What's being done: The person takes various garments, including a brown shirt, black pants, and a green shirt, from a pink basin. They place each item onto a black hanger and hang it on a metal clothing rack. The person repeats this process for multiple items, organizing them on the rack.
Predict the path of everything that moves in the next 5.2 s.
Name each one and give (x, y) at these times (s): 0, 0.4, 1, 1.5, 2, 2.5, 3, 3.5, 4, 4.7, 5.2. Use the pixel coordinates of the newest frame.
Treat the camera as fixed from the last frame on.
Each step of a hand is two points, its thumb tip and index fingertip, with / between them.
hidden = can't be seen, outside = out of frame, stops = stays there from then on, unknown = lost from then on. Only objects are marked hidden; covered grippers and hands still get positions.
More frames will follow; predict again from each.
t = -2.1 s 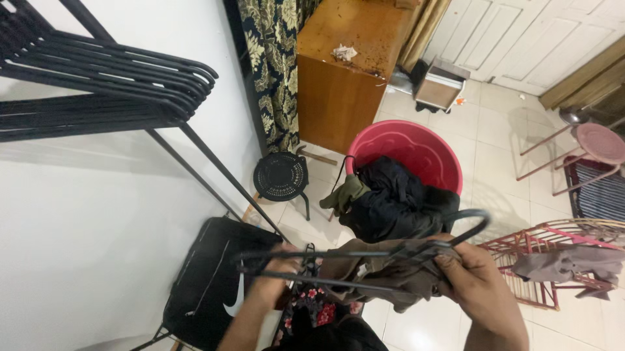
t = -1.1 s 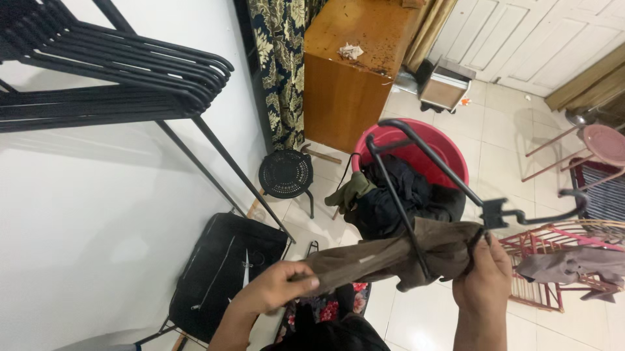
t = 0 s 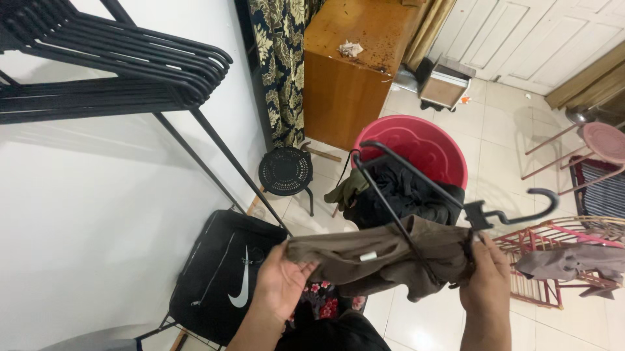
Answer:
brown shirt: (379, 259) (361, 254) (361, 247) (346, 236) (358, 203) (386, 216) (369, 200) (360, 190) (351, 203) (368, 222) (354, 231)
black plastic hanger: (435, 213) (427, 214) (464, 229) (438, 177) (470, 185) (471, 202) (390, 181) (393, 153) (422, 203) (441, 187) (415, 205)
left hand: (288, 238)/(302, 239) (297, 244)/(290, 238) (280, 219)/(293, 222) (345, 209)/(365, 203) (373, 182)/(383, 180) (383, 182)/(391, 187) (377, 208)/(375, 214) (370, 211)/(372, 204) (343, 175)/(335, 164) (360, 211)/(358, 208) (359, 214)/(356, 214)
right hand: (479, 241)/(467, 229) (448, 237)/(449, 239) (465, 231)/(459, 236) (434, 197)/(420, 190) (409, 178)/(381, 185) (396, 189)/(390, 203) (379, 201)/(377, 202) (395, 184)/(392, 201) (418, 219)/(396, 208) (433, 201)/(419, 196) (410, 227)/(396, 220)

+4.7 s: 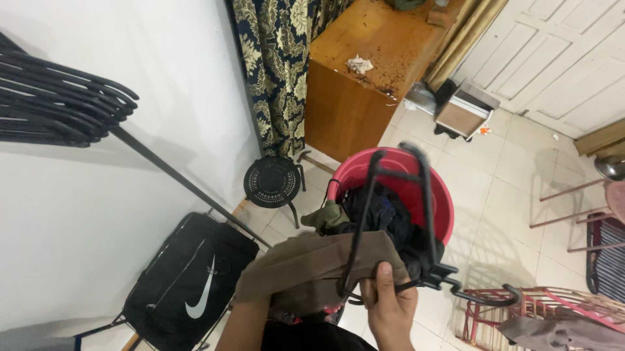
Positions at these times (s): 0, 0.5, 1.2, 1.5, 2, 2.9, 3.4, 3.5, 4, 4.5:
brown shirt: (317, 270) (305, 275) (324, 262) (312, 274) (327, 257) (341, 238) (319, 271) (322, 266) (300, 254) (311, 242)
black plastic hanger: (398, 249) (371, 260) (403, 218) (371, 224) (366, 207) (481, 205) (348, 221) (353, 214) (448, 232) (489, 175)
left hand: (315, 253)/(317, 248) (317, 254)/(317, 252) (278, 240)/(296, 240) (286, 227)/(295, 228) (312, 245)/(316, 229) (240, 233)/(258, 229) (390, 310)/(381, 288) (395, 316)/(385, 296) (220, 225)/(232, 218) (234, 207)/(238, 208)
right hand: (386, 264)/(373, 254) (360, 286)/(349, 272) (389, 235)/(374, 234) (382, 238)/(366, 254) (357, 240)/(350, 243) (477, 221)/(459, 234) (336, 275)/(324, 291) (332, 284)/(324, 297) (374, 261)/(377, 265) (398, 209)/(396, 209)

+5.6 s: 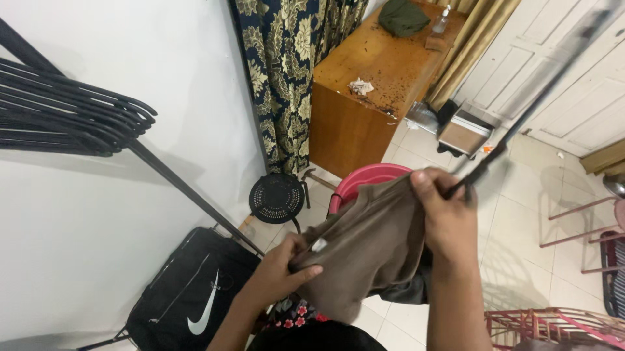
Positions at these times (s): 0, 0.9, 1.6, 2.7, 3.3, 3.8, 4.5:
brown shirt: (363, 244) (348, 254) (332, 269) (297, 259) (368, 258) (373, 250) (284, 264)
black plastic hanger: (508, 141) (436, 178) (433, 176) (356, 220) (505, 174) (536, 213) (384, 242)
left hand: (320, 267)/(308, 250) (309, 276)/(310, 276) (316, 246)/(329, 242) (315, 274)/(314, 252) (309, 300)/(303, 298) (282, 311)/(278, 302) (274, 282)/(242, 195)
right hand: (414, 178)/(407, 183) (387, 214)/(388, 220) (394, 212)/(381, 221) (317, 280)/(314, 270) (438, 183)/(430, 189) (489, 186)/(481, 197) (366, 248)/(345, 263)

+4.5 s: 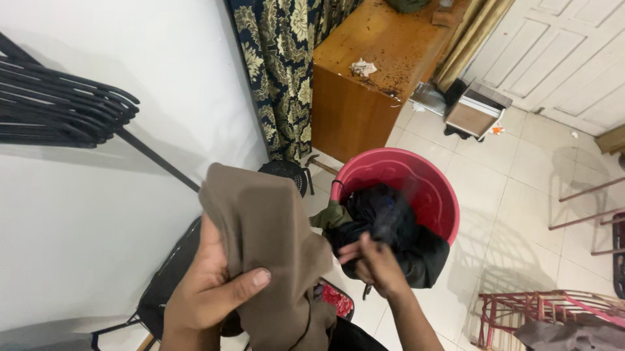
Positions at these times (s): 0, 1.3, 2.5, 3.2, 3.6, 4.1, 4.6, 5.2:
brown shirt: (273, 255) (313, 245) (312, 259) (331, 274) (316, 275) (324, 267) (231, 283) (240, 327)
black plastic hanger: (386, 229) (423, 196) (385, 206) (402, 197) (376, 221) (478, 239) (379, 237) (285, 235)
left hand: (263, 273)/(230, 186) (232, 219)/(218, 214) (254, 212)/(242, 208) (296, 239)/(316, 233) (303, 267)/(300, 258) (245, 253)/(249, 244) (194, 322)/(213, 330) (201, 349)/(220, 313)
right hand: (366, 236)/(346, 251) (400, 230)/(402, 233) (366, 248)/(370, 256) (369, 240)/(366, 240) (356, 251)/(358, 246) (427, 279)/(425, 272) (305, 247)/(283, 247) (278, 271)/(270, 274)

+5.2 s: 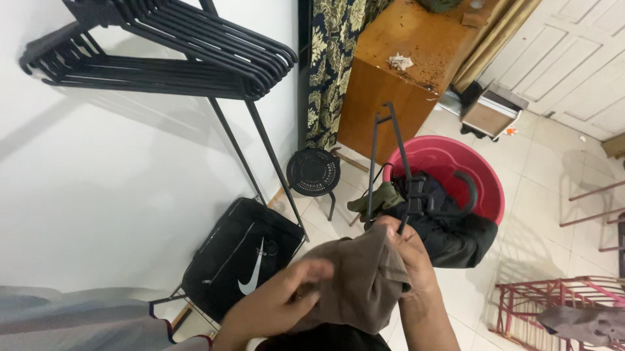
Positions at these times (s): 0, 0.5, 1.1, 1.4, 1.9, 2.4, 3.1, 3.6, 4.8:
brown shirt: (353, 278) (430, 284) (373, 231) (410, 229) (498, 229) (482, 236) (430, 232) (428, 230) (407, 202)
black plastic hanger: (395, 195) (584, 215) (490, 198) (562, 209) outside (613, 228) (548, 197) (499, 185) (447, 234)
left hand: (316, 298)/(327, 268) (341, 244)/(346, 239) (384, 251)/(378, 226) (362, 281)/(350, 271) (470, 256)/(452, 234) (471, 204)/(467, 208) (370, 212)/(371, 200) (363, 202)/(375, 197) (450, 224)/(449, 202)
right hand: (391, 227)/(379, 231) (569, 279)/(537, 280) (422, 229)/(417, 226) (485, 211)/(481, 207) (596, 223)/(587, 210) (552, 229)/(518, 196) (501, 220)/(491, 211) (489, 219)/(487, 211) (449, 237)/(440, 237)

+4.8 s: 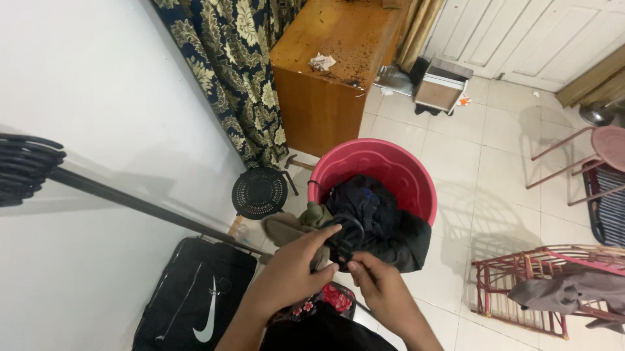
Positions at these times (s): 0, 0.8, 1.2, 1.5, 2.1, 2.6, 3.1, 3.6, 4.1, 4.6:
brown shirt: (298, 239) (298, 267) (289, 257) (285, 254) (307, 269) (276, 299) (215, 321) (137, 317) outside outside
black plastic hanger: (344, 268) (318, 243) (310, 235) (281, 235) (277, 261) (261, 277) (209, 297) (119, 302) outside outside
left hand: (334, 262)/(336, 235) (291, 226)/(289, 220) (283, 226)/(282, 221) (252, 228)/(249, 222) (257, 252)/(260, 251) (247, 268)/(244, 270) (161, 340)/(168, 334) outside outside outside
right hand: (351, 268)/(347, 267) (313, 257)/(320, 251) (280, 265)/(297, 254) (330, 251)/(329, 252) (361, 227)/(363, 223) (307, 279)/(308, 275) (267, 272)/(265, 264) (148, 299)/(155, 247) outside outside

